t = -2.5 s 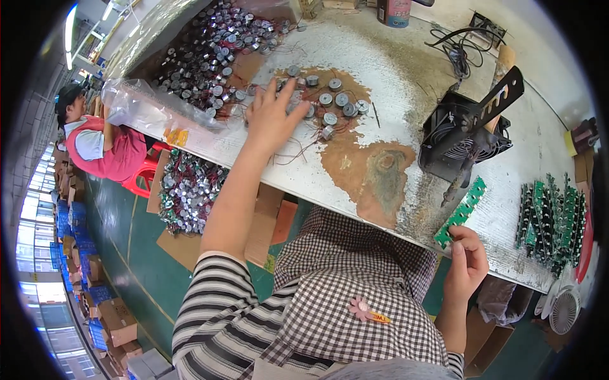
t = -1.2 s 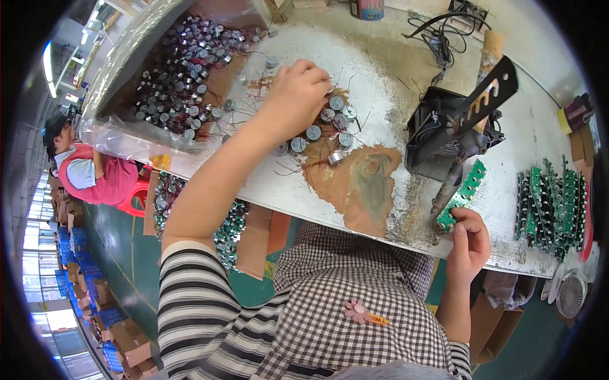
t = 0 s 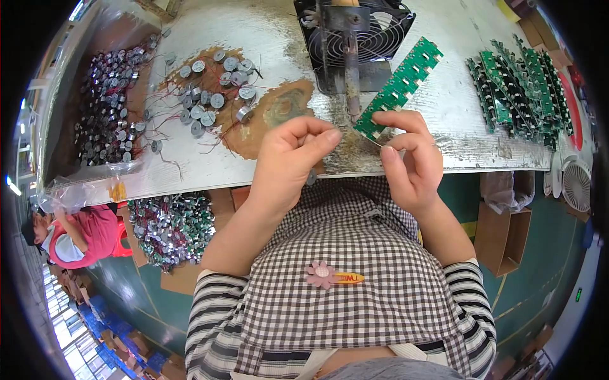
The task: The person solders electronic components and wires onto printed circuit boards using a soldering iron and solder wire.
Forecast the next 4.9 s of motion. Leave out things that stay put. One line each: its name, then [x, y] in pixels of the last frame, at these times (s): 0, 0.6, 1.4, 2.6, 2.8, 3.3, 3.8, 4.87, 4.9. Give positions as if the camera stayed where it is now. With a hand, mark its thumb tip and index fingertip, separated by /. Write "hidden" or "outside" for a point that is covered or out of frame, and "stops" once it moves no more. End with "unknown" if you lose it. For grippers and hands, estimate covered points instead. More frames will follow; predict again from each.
green circuit board strip: [399, 89] [391, 86] [388, 93] [392, 115] [398, 120] [386, 117] [389, 112] [386, 105] [386, 105]
thin solder wire: [375, 142] [369, 138] [367, 142] [379, 156] [389, 136] [380, 133] [383, 136] [369, 140] [369, 139]
small round motor with wires: [311, 178] [313, 163] [316, 143] hidden hidden [303, 96] stops
left hand: [337, 133]/[336, 133] [341, 127]/[338, 130] [345, 134]/[340, 138] [354, 148]/[353, 140] [325, 122]/[322, 106] [225, 64]/[228, 60] [237, 92]/[246, 86] [344, 139]/[338, 141] [345, 139]/[338, 141]
right hand: [383, 147]/[389, 145] [377, 146]/[387, 147] [372, 149]/[383, 151] [384, 157]/[390, 156] [399, 142]/[400, 143] [388, 138]/[391, 140] [392, 142]/[395, 143] [375, 144]/[386, 145] [376, 143]/[387, 144]

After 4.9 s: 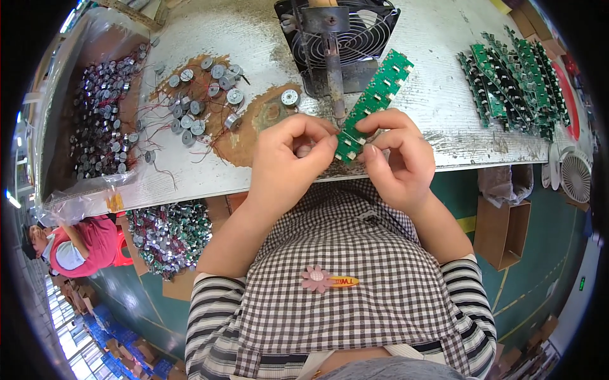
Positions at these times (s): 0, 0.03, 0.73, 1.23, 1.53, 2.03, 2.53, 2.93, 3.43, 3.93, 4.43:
green circuit board strip: [374, 106] [374, 105] [374, 96] [371, 109] [369, 103] [373, 122] [364, 126] [364, 126] [360, 125] stops
thin solder wire: [358, 142] [358, 141] [354, 137] [356, 151] [351, 136] [361, 132] [370, 129] [369, 129] [367, 137] [354, 138] [353, 140]
small round motor with wires: [304, 150] [304, 149] [303, 144] [303, 150] [303, 143] [302, 119] [300, 94] stops
small round motor with wires: hidden hidden hidden hidden hidden hidden hidden hidden [280, 178] [292, 181] hidden
left hand: [333, 143]/[327, 145] [333, 142]/[327, 145] [334, 138]/[328, 139] [333, 141]/[328, 143] [332, 132]/[327, 135] [336, 147]/[330, 147] [206, 89]/[208, 83] [188, 75]/[187, 70] [269, 131]/[279, 123] [296, 125]/[300, 126] [335, 136]/[333, 137]
right hand: [365, 146]/[375, 147] [365, 145]/[376, 146] [362, 142]/[374, 143] [362, 155]/[374, 155] [361, 144]/[370, 145] [371, 146]/[380, 142] [378, 132]/[381, 136] [377, 134]/[382, 139] [371, 141]/[379, 142] [364, 143]/[370, 143] [365, 146]/[373, 144]

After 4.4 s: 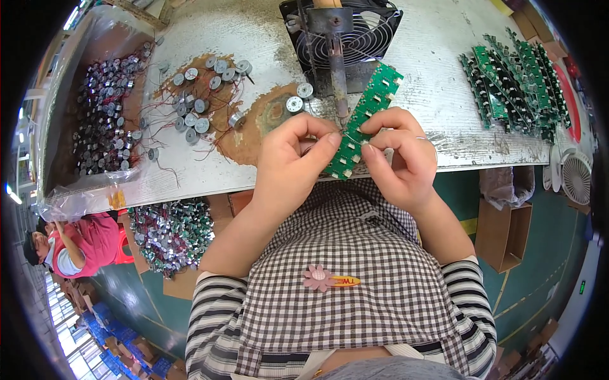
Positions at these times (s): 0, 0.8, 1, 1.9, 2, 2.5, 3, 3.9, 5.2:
green circuit board strip: [364, 121] [365, 119] [363, 120] [364, 138] [358, 137] [370, 137] [367, 138] [360, 142] [353, 138]
thin solder wire: [356, 140] [357, 137] [353, 136] [377, 127] hidden hidden hidden [370, 130] [356, 146]
left hand: [338, 135]/[336, 136] [339, 137]/[335, 136] [339, 140]/[335, 140] [196, 94]/[191, 88] [202, 104]/[198, 99] [171, 81]/[166, 82] [277, 127]/[281, 126] [252, 165]/[260, 136] [329, 147]/[326, 147]
right hand: [368, 146]/[375, 144] [366, 142]/[373, 140] [362, 142]/[370, 141] [385, 132]/[386, 136] [379, 129]/[380, 134] [389, 125]/[391, 131] [387, 127]/[387, 131] [377, 134]/[381, 136] [365, 151]/[370, 148]

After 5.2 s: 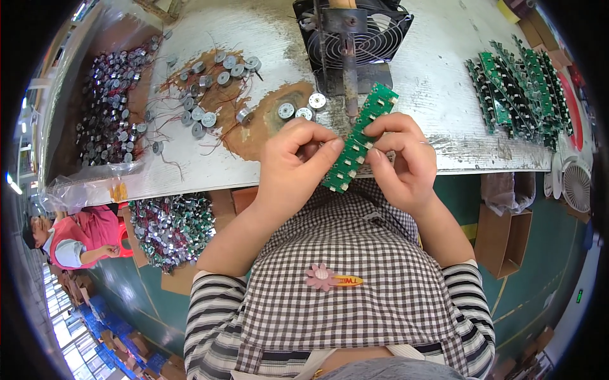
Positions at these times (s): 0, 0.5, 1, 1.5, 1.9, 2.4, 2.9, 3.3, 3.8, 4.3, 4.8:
green circuit board strip: [360, 138] [367, 127] [364, 138] [365, 133] [367, 149] [360, 148] [361, 149] [355, 146] stops
thin solder wire: [363, 145] [360, 133] [366, 149] [359, 135] [368, 131] [379, 126] [382, 128] [360, 136] [363, 138] [359, 137] [359, 137]
small round motor with wires: hidden [317, 147] [317, 146] [317, 146] [328, 153] [301, 103] stops
small round motor with wires: hidden hidden hidden hidden hidden hidden [231, 80] [302, 189] hidden hidden hidden
left hand: [336, 146]/[333, 146] [342, 137]/[339, 135] [342, 145]/[338, 142] [346, 139]/[340, 140] [349, 154]/[346, 151] [233, 108]/[227, 94] [199, 73]/[205, 65] [314, 145]/[320, 139] [338, 135]/[336, 132] stops
right hand: [371, 151]/[377, 148] [371, 141]/[377, 138] [372, 151]/[378, 149] [368, 142]/[374, 140] [383, 140]/[390, 138] [387, 130]/[389, 132] [388, 133]/[391, 136] [371, 140]/[375, 138] [373, 144]/[380, 143] [367, 143]/[375, 141] [367, 144]/[374, 143]

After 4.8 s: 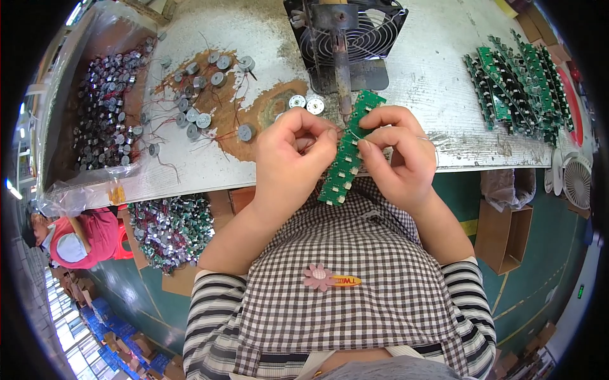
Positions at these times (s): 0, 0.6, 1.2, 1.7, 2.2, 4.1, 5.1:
green circuit board strip: [350, 147] [352, 143] [351, 148] [358, 160] [354, 158] [345, 162] [345, 164]
small round motor with wires: [245, 133] [245, 133] [245, 133] [230, 129] [220, 126] [312, 152] [313, 145]
left hand: [332, 134]/[327, 131] [338, 133]/[334, 132] [340, 141]/[332, 141] [257, 132]/[234, 120] [208, 109]/[208, 90] [338, 143]/[334, 146] [341, 141]/[336, 142]
right hand: [362, 142]/[370, 141] [361, 138]/[368, 137] [361, 146]/[369, 142] [384, 132]/[389, 132] [374, 130]/[379, 131] [361, 149]/[369, 148] [362, 146]/[368, 140]

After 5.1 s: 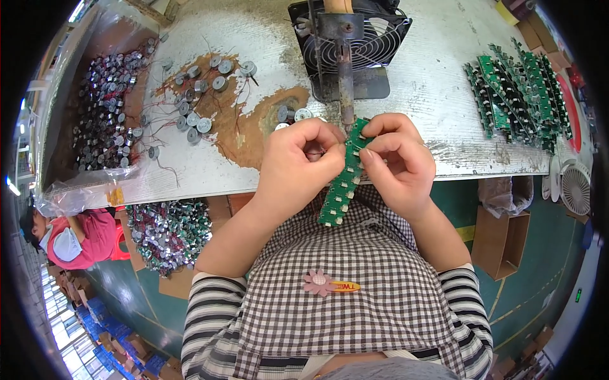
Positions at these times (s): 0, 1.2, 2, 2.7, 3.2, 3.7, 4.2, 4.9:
green circuit board strip: [345, 173] [346, 180] [342, 175] [338, 181] [339, 182] [340, 183] [335, 185] [331, 185]
small round motor with wires: [314, 153] [268, 135] [268, 135] [268, 135] [268, 135] [268, 135] [268, 135] hidden
small round motor with wires: [247, 68] [211, 86] [258, 116] [311, 154] [315, 158] [313, 155] [312, 152] hidden
left hand: [341, 150]/[337, 151] [212, 71]/[209, 67] [308, 153]/[312, 151] [335, 152]/[335, 152] [338, 155]/[336, 153] [340, 156]/[337, 157] [339, 146]/[335, 149] [325, 146]/[321, 134]
right hand: [363, 155]/[369, 150] [378, 146]/[381, 146] [362, 155]/[367, 152] [362, 158]/[367, 157] [363, 163]/[370, 160] [366, 164]/[373, 161] [363, 157]/[368, 156] [357, 156]/[364, 156]

